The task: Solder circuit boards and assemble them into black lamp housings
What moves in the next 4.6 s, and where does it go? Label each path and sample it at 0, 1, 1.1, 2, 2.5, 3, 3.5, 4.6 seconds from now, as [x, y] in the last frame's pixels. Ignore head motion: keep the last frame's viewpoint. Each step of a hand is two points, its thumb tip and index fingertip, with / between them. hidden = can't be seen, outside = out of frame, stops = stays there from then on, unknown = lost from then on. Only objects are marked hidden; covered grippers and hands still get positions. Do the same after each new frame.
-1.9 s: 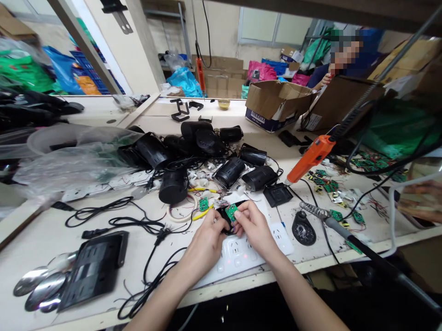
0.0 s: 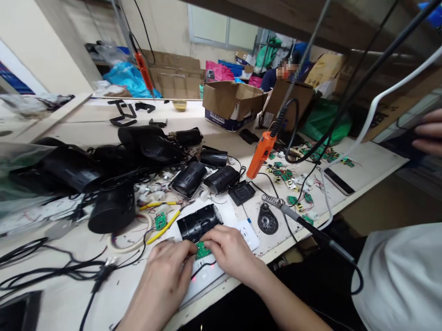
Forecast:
small green circuit board with wires: [202, 249] [202, 243] [201, 240] [205, 240] [204, 242] [205, 243] [205, 244] [193, 248]
soldering iron: [312, 230] [312, 230] [312, 230] [312, 266] [240, 289] [239, 289] [237, 300] [213, 277]
left hand: [192, 255]/[196, 258] [192, 250]/[194, 249] [192, 248]/[193, 247] [193, 249]/[199, 239] [193, 254]/[201, 241] [192, 253]/[201, 241] [192, 255]/[201, 242] [181, 259]/[187, 266]
right hand: [206, 242]/[198, 245] [232, 237]/[226, 241] [262, 232]/[260, 234] [296, 259]/[298, 245] [228, 281]/[222, 274] [225, 281]/[218, 273] [225, 289]/[214, 283] [206, 247]/[199, 239]

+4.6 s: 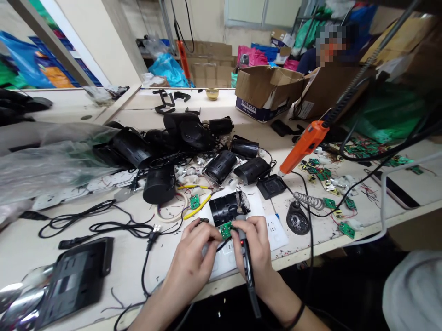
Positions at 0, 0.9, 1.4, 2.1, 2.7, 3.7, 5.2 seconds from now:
small green circuit board with wires: [226, 231] [215, 232] [221, 231] [223, 228] [222, 228] [224, 229] [171, 243]
soldering iron: [247, 262] [227, 253] [257, 261] [274, 272] [270, 271] [275, 271] [240, 284]
left hand: [215, 238]/[220, 245] [208, 243]/[213, 248] [211, 244]/[216, 250] [216, 236]/[216, 248] [216, 237]/[215, 251] [214, 240]/[215, 255] [160, 261]/[166, 266]
right hand: [238, 233]/[232, 224] [225, 233]/[215, 222] [243, 248]/[238, 236] [256, 271]/[247, 257] [254, 268]/[246, 256] [258, 267]/[251, 255] [232, 263]/[224, 257]

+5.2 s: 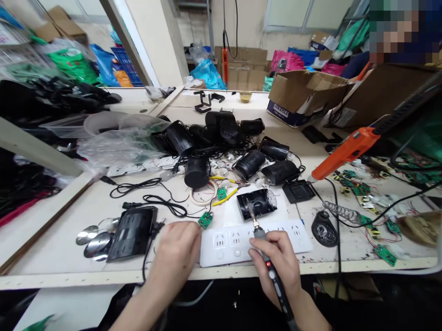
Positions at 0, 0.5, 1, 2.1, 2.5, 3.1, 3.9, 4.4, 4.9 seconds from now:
small green circuit board with wires: [205, 220] [206, 225] [201, 226] [206, 226] [206, 225] [207, 227] [208, 229] [207, 232] [208, 243]
soldering iron: [269, 265] [267, 266] [266, 254] [254, 254] [252, 251] [249, 246] [251, 244] [226, 240] [227, 245]
left hand: [197, 231]/[200, 237] [200, 239]/[203, 244] [197, 242]/[200, 245] [203, 239]/[206, 244] [205, 236]/[204, 243] [202, 241]/[203, 247] [202, 246]/[203, 251] [197, 250]/[198, 252] [195, 251]/[198, 248]
right hand: [257, 250]/[251, 241] [251, 260]/[244, 240] [247, 249]/[238, 236] [237, 250]/[229, 240] [235, 247]/[228, 239] [230, 247]/[224, 243] [235, 236]/[226, 222] [214, 224]/[205, 218] [213, 232]/[203, 223]

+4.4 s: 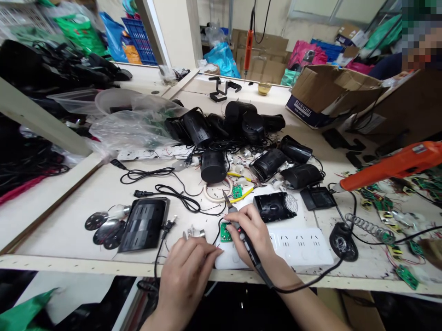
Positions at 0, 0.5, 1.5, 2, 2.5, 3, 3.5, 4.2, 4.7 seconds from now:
small green circuit board with wires: [226, 233] [229, 246] [229, 247] [222, 249] [223, 242] stops
soldering iron: [247, 245] [252, 253] [253, 259] [238, 267] [264, 266] [294, 286] [288, 286] [286, 284] [285, 281]
left hand: [215, 251]/[216, 253] [214, 252]/[216, 250] [210, 256]/[214, 259] [213, 266]/[221, 264] [214, 261]/[218, 263] [214, 261]/[221, 261] stops
right hand: [233, 225]/[224, 218] [235, 235]/[227, 225] [242, 256]/[230, 239] [227, 253]/[218, 239] [242, 263]/[242, 243] [274, 286]/[264, 271] [267, 286]/[259, 279] [267, 283]/[258, 278] [266, 277]/[258, 276]

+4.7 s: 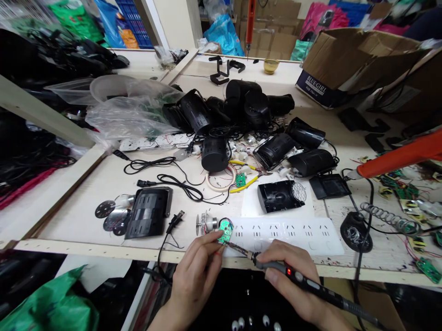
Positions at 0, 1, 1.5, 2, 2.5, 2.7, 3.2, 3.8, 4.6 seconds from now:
soldering iron: [289, 273] [295, 266] [294, 266] [293, 261] [239, 240] [238, 241] [238, 244] stops
left hand: [217, 250]/[225, 250] [217, 250]/[224, 252] [215, 251]/[222, 253] [211, 253]/[217, 250] [208, 251]/[217, 247] [200, 247]/[213, 242] [206, 247]/[212, 245] [215, 245]/[217, 255] [214, 244]/[216, 256]
right hand: [269, 268]/[260, 267] [274, 264]/[265, 260] [272, 263]/[264, 259] [271, 254]/[263, 244] [230, 227]/[219, 216] [231, 227]/[218, 216] [229, 229]/[217, 218] [229, 231]/[218, 218] [230, 233]/[218, 218]

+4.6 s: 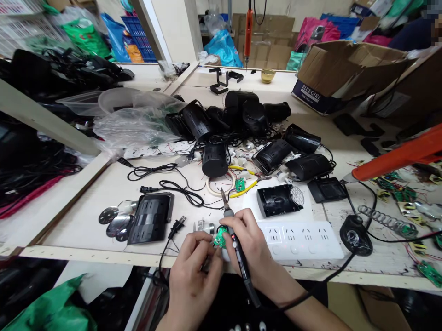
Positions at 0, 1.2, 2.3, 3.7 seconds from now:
soldering iron: [238, 250] [238, 251] [286, 288] [289, 297]
right hand: [230, 237]/[218, 222] [231, 237]/[219, 223] [267, 288]/[254, 277] [271, 295]/[256, 282]

